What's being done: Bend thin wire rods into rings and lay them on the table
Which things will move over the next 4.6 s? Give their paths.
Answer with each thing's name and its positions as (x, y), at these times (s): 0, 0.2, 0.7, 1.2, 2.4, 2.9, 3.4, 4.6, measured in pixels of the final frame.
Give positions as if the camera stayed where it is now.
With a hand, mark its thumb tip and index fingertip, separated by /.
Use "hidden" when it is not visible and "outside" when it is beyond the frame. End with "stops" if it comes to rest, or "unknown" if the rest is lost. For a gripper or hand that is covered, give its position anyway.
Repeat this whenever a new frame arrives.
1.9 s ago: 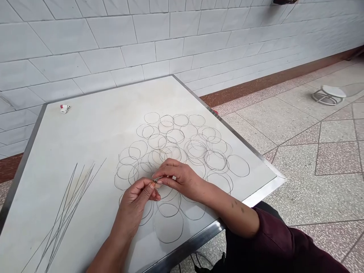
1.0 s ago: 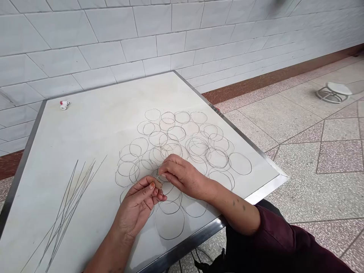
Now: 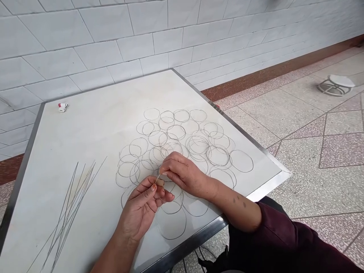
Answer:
thin wire ring: (169, 193) (169, 193) (170, 193) (170, 192) (170, 193) (171, 192) (172, 192) (144, 176)
left hand: (158, 187)/(160, 185) (155, 184)/(159, 174) (158, 186)/(152, 165) (156, 184)/(151, 168) (161, 191)/(155, 163) (164, 192)/(156, 164) (159, 190)/(158, 165) (138, 178)/(123, 163)
right hand: (166, 172)/(161, 176) (164, 174)/(160, 177) (165, 174)/(161, 179) (165, 180)/(161, 183) (163, 185)/(162, 188) (162, 188)/(161, 189) (162, 186)/(160, 190) (152, 183)/(155, 185)

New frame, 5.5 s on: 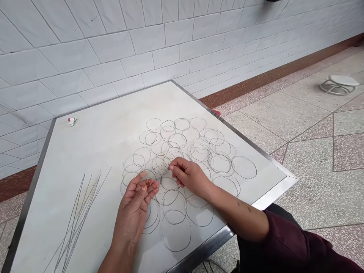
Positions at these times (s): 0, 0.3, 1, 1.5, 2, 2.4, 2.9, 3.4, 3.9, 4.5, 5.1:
thin wire ring: (156, 168) (160, 166) (157, 171) (156, 171) (150, 183) (170, 203) stops
left hand: (145, 183)/(145, 173) (146, 183)/(144, 173) (148, 184)/(146, 173) (147, 185)/(140, 172) (143, 187)/(134, 171) (160, 198)/(151, 172) (161, 202)/(160, 177) (161, 201)/(158, 176) (163, 200)/(158, 175) (165, 200)/(157, 173) (160, 191)/(156, 173)
right hand: (169, 168)/(171, 173) (171, 167)/(172, 170) (171, 171)/(172, 175) (167, 182)/(166, 174) (162, 188)/(162, 183) (165, 190)/(162, 189) (165, 195)/(158, 201) (166, 193)/(158, 198) (166, 203)/(159, 202) (167, 202)/(163, 204) (167, 199)/(166, 198)

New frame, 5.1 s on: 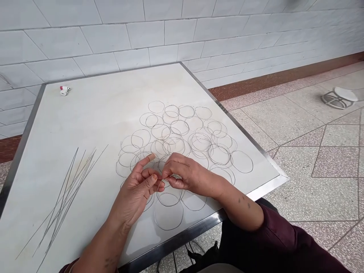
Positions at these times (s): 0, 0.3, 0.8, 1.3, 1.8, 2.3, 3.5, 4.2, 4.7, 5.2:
left hand: (159, 174)/(154, 156) (162, 179)/(153, 157) (162, 179)/(155, 158) (161, 179)/(155, 157) (159, 179)/(152, 156) (160, 178)/(153, 157) (158, 175)/(155, 159) (165, 182)/(163, 162) (161, 180)/(157, 157) (159, 181)/(154, 156)
right hand: (165, 182)/(164, 181) (167, 176)/(166, 178) (168, 178)/(164, 183) (167, 182)/(156, 183) (167, 174)/(162, 178) (168, 176)/(163, 178) (166, 173)/(162, 174) (165, 186)/(162, 185) (164, 177)/(163, 179) (161, 179)/(161, 163)

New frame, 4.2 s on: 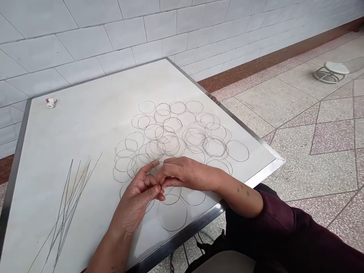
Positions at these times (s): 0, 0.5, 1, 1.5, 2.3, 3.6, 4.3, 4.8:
thin wire ring: (169, 189) (169, 188) (167, 184) (154, 168) (155, 169) (158, 174) (159, 172) (154, 161)
left hand: (161, 183)/(158, 163) (157, 182)/(151, 159) (155, 183)/(149, 158) (149, 180)/(136, 156) (148, 181)/(136, 157) (153, 186)/(145, 161) (152, 183)/(145, 160) (148, 177)/(139, 160)
right hand: (161, 187)/(158, 186) (159, 178)/(159, 181) (157, 181)/(155, 165) (150, 196)/(154, 145) (151, 199)/(153, 148) (154, 203)/(151, 157) (154, 197)/(150, 153) (152, 198)/(153, 157)

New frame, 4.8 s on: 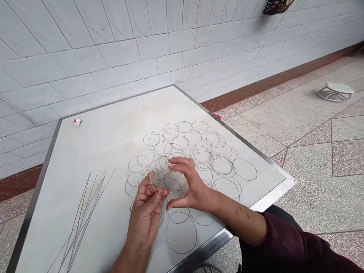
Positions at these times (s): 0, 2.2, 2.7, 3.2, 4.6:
thin wire ring: (165, 176) (213, 137) (212, 138) (213, 138) hidden
right hand: (164, 211)/(166, 171) (221, 131)/(220, 132) (218, 130)/(218, 131) (226, 124)/(219, 128) unknown

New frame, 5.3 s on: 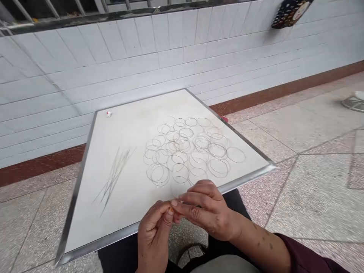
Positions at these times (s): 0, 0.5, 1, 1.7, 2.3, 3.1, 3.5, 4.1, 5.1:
straight thin wire rod: (118, 174) (118, 174) (118, 174) (124, 175) (123, 175) (130, 170) (134, 182) (144, 169) (142, 198)
left hand: (172, 208)/(181, 205) (116, 175)/(116, 165) (132, 194)/(133, 185) (127, 191)/(127, 183) (127, 191)/(127, 182) (119, 193)/(123, 185) (129, 189)/(130, 180) (127, 179)/(129, 175) (141, 197)/(145, 198)
right hand: (186, 213)/(176, 207) (168, 227)/(161, 231) (138, 163)/(134, 164) (136, 157)/(137, 159) (138, 160)/(138, 163) (142, 155)/(139, 158) (147, 170)/(144, 174) (170, 164)/(166, 165) (164, 176)/(161, 172)

